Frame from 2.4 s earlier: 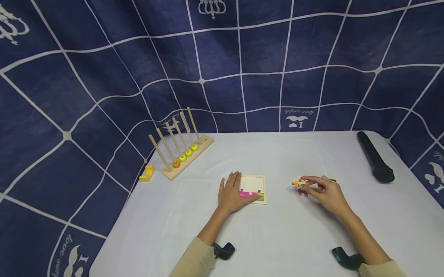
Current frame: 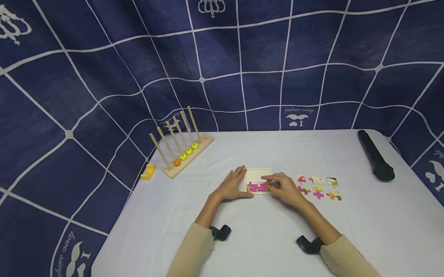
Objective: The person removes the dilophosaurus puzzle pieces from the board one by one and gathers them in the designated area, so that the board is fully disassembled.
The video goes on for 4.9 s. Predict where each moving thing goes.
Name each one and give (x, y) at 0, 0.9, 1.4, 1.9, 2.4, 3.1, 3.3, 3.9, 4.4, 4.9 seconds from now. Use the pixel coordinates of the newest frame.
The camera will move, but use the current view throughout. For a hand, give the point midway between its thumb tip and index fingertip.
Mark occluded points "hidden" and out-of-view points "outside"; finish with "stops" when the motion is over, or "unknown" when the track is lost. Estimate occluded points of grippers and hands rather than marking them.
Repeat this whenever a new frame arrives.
pink puzzle piece with green corner: (252, 188) (251, 187) (252, 186) (251, 186) (257, 185) (303, 201) (304, 203) stops
right hand: (263, 185) (249, 189) (249, 188) (248, 188) (256, 186) (305, 202) (307, 204) (305, 207) (293, 196) (264, 187)

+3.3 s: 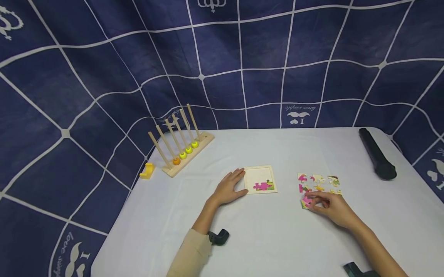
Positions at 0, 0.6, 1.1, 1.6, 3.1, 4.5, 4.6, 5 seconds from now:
mostly pink puzzle piece: (261, 186) (261, 186) (261, 186) (261, 186) (260, 186) (322, 201) (323, 204) (323, 205)
right hand: (308, 204) (306, 206) (294, 195) (265, 186) (262, 188) (327, 202) (329, 204) (327, 206)

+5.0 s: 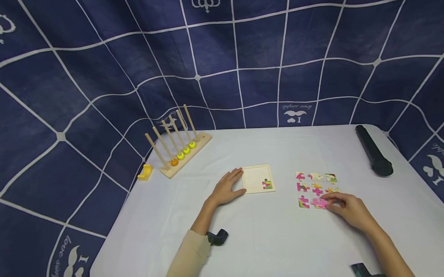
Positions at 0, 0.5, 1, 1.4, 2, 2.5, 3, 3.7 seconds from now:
green and pink puzzle piece: (267, 184) (267, 184) (267, 184) (267, 183) (267, 184) (266, 182) (267, 182) (330, 194)
right hand: (325, 204) (321, 202) (286, 186) (267, 184) (265, 187) (264, 185) (266, 184) (330, 196)

